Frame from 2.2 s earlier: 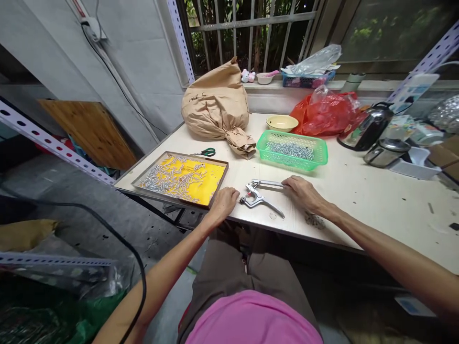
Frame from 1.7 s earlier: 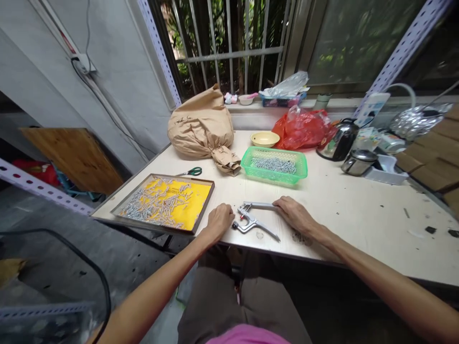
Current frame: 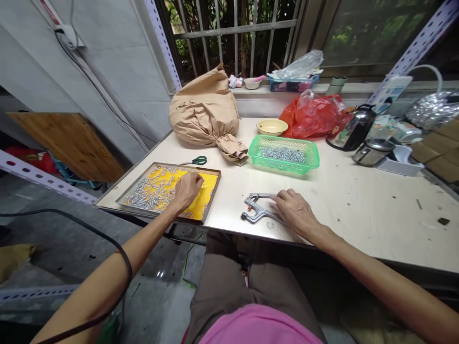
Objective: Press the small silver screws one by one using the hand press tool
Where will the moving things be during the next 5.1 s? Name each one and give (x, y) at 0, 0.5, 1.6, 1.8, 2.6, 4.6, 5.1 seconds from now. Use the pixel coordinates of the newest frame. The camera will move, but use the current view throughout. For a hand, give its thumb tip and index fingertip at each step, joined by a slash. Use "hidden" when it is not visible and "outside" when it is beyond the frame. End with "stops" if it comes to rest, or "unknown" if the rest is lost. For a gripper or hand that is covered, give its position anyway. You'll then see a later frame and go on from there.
silver hand press pliers: (263, 210) (258, 207) (253, 213) (253, 212) (252, 210) (269, 220) (261, 216)
small silver screw: (202, 179) (248, 206) (244, 222) (243, 222) (244, 222) hidden hidden
left hand: (202, 181)/(202, 184) (249, 205)/(247, 208) (248, 221)/(243, 226) (250, 222)/(243, 225) (251, 222)/(244, 225) (271, 226)/(267, 217) (266, 216)/(268, 218)
right hand: (272, 204)/(272, 204) (267, 210)/(263, 209) (261, 216)/(258, 214) (264, 217)/(258, 215) (263, 219)/(258, 198) (272, 220)/(270, 213) unknown

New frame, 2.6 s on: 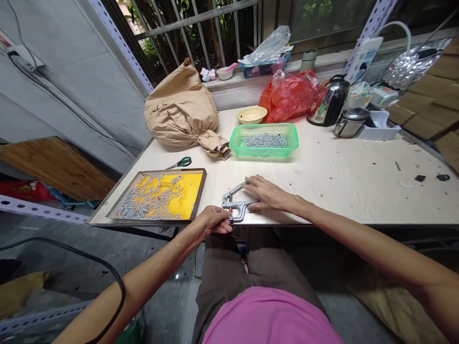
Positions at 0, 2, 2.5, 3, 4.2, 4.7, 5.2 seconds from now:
silver hand press pliers: (240, 203) (259, 209) (250, 206) (249, 201) (239, 207) (238, 209) (236, 207)
left hand: (237, 214)/(231, 219) (258, 214)/(255, 206) (253, 206)/(256, 207) (253, 210)/(250, 205) (263, 234)/(258, 215) (195, 194)/(198, 202) (195, 193)/(196, 198)
right hand: (248, 210)/(242, 191) (260, 209)/(258, 202) unknown

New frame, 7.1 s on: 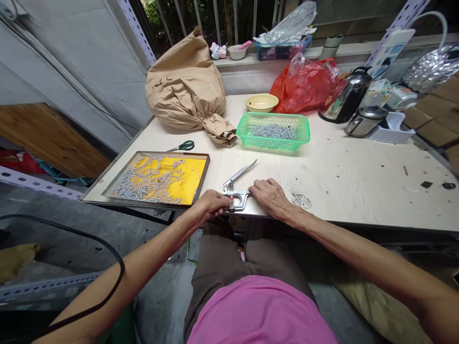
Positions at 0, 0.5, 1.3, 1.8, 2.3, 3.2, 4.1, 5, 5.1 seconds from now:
silver hand press pliers: (242, 194) (242, 193) (240, 192) (244, 190) (251, 190) (243, 187) (237, 193) stops
left hand: (236, 202)/(228, 208) (236, 204)/(230, 206) (236, 203)/(229, 207) (247, 198)/(246, 184) (252, 197)/(251, 184) (256, 197)/(257, 188) (255, 207)/(256, 195) (179, 176)/(182, 180) (186, 176)/(189, 177)
right hand: (254, 192)/(253, 194) (255, 194)/(253, 196) (250, 198)/(250, 180) (254, 198)/(255, 184) (259, 198)/(259, 185) (256, 179)/(257, 178) (215, 152)/(209, 148) (251, 196)/(250, 198) (250, 195)/(252, 199)

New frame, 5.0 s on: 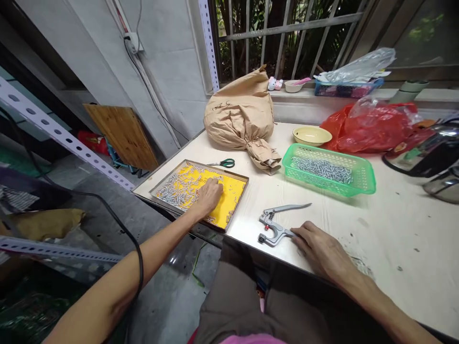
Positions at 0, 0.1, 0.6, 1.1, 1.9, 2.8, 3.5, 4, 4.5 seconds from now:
small silver screw: hidden (227, 186) (268, 230) (268, 234) (269, 237) hidden hidden hidden hidden
left hand: (219, 190)/(220, 194) (228, 192)/(229, 194) (270, 229)/(267, 233) (274, 235)/(265, 237) (277, 238)/(266, 241) (292, 246)/(289, 224) (308, 289)/(322, 275) (289, 333)/(295, 323) outside/(291, 337)
right hand: (294, 235)/(291, 236) (294, 234)/(293, 238) (303, 233)/(300, 238) (300, 234)/(300, 238) (296, 240)/(297, 218) (297, 241)/(293, 226) (300, 236)/(305, 219) (299, 245)/(303, 225) (313, 250)/(300, 243)

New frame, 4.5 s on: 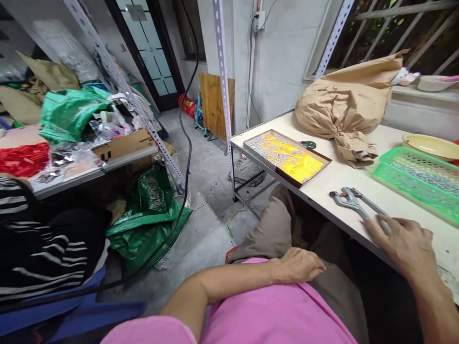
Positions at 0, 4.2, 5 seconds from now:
silver hand press pliers: (355, 204) hidden (353, 194)
left hand: (322, 273)/(325, 273) (300, 224)/(298, 228) (340, 184)/(332, 185)

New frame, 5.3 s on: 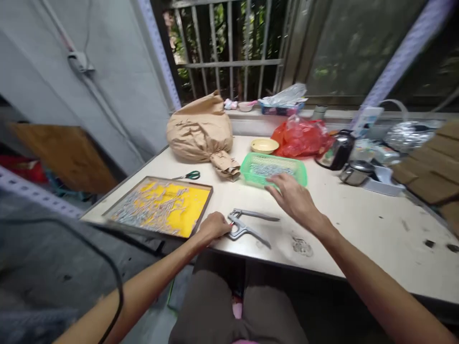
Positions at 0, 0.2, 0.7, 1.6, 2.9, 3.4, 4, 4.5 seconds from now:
small silver screw: hidden hidden hidden hidden (187, 213) (236, 225) (236, 228) (236, 234)
left hand: (231, 226)/(226, 231) (235, 235)/(232, 236) (236, 226)/(234, 232) (185, 210)/(188, 212) (190, 210)/(186, 213) (238, 223)/(235, 227) (242, 228)/(232, 232) (241, 233)/(235, 236)
right hand: (265, 185)/(264, 179) (258, 238)/(256, 232) (262, 232)/(260, 226) (264, 235)/(261, 227) (263, 234)/(261, 226) (263, 230)/(259, 224) (263, 229)/(259, 224) (263, 218)/(259, 216)

